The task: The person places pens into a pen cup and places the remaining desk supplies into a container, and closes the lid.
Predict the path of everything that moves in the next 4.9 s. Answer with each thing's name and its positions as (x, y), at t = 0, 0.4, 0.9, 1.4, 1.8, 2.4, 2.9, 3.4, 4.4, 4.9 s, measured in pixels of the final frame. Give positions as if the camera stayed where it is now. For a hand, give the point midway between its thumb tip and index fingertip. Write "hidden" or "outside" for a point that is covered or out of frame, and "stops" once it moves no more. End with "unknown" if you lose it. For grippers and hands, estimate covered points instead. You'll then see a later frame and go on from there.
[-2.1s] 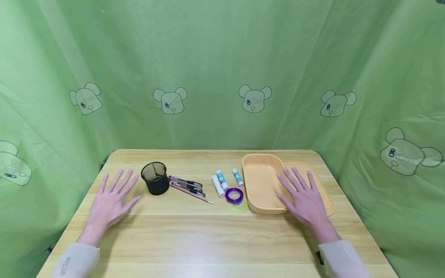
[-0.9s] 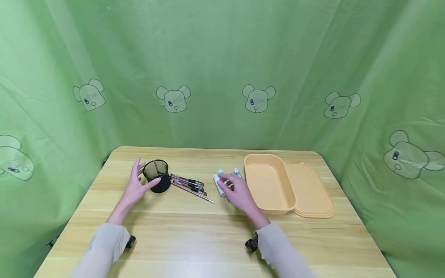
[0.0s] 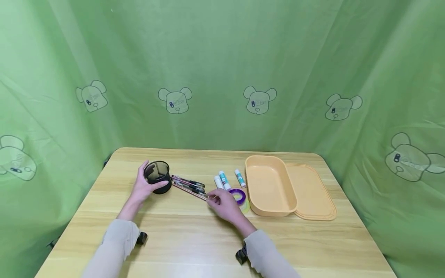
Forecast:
red pencil with eraser: (193, 194) (193, 194) (193, 195) (193, 195) (193, 193) (191, 191) (193, 191) (195, 179) (188, 167) (183, 170)
right hand: (218, 197) (219, 200) (220, 202) (221, 202) (221, 198) (222, 189) (224, 184) (230, 174) (224, 162) (216, 163)

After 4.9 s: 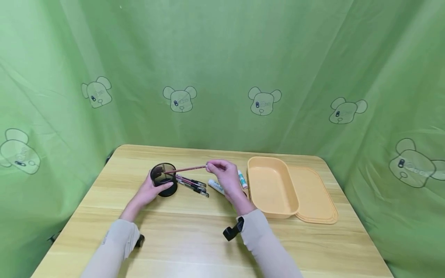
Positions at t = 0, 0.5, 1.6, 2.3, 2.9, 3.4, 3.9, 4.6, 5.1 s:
red pencil with eraser: (186, 169) (180, 172) (170, 177) (171, 176) (172, 176) (172, 176) (172, 175) (172, 176) hidden
blue and white glue stick: (227, 179) (227, 179) (227, 179) (227, 179) (227, 179) (227, 179) (227, 179) (235, 178) (236, 178)
right hand: (219, 163) (208, 164) (192, 167) (193, 166) (207, 163) (217, 173) (217, 186) (216, 192) (215, 193)

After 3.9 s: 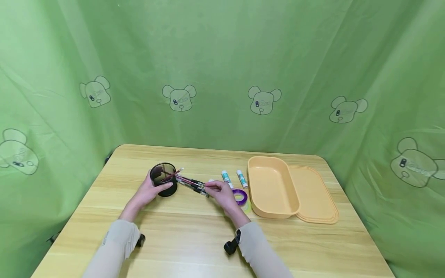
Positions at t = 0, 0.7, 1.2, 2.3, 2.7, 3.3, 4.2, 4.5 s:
black gel pen: (193, 188) (193, 188) (193, 188) (194, 186) (196, 185) (200, 181) (197, 167) (193, 164)
right hand: (217, 186) (216, 191) (215, 193) (216, 189) (217, 187) (220, 181) (221, 169) (219, 167)

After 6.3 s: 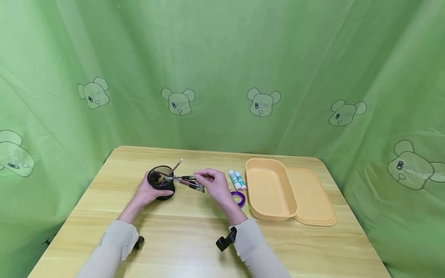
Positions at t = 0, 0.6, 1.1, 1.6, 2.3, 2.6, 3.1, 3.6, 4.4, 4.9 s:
black gel pen: (181, 178) (177, 178) (172, 179) stops
right hand: (207, 175) (201, 172) (194, 172) (187, 172) (185, 174) (185, 174) (189, 174) (198, 175) (210, 180) (211, 185)

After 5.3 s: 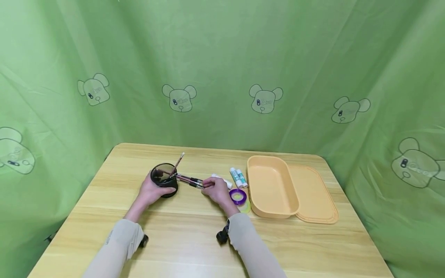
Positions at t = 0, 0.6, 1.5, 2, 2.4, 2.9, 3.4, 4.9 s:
black gel pen: (191, 183) (192, 184) (193, 179) (196, 176) (197, 173) (200, 168) (201, 165) (195, 165)
right hand: (213, 187) (213, 187) (216, 178) (222, 172) (224, 171) (226, 167) (229, 164) (224, 163)

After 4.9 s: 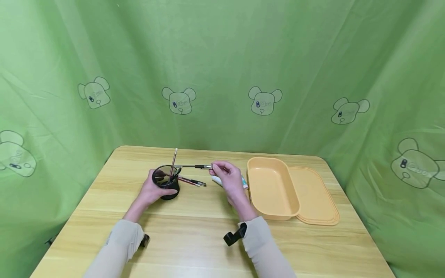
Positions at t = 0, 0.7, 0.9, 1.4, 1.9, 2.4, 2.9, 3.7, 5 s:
black gel pen: (195, 167) (185, 173) (182, 175) (176, 178) (171, 180) (168, 182) (166, 183) (170, 182) (170, 181)
right hand: (223, 164) (214, 169) (210, 170) (199, 171) (193, 173) (187, 177) (183, 180) (192, 178) (212, 184)

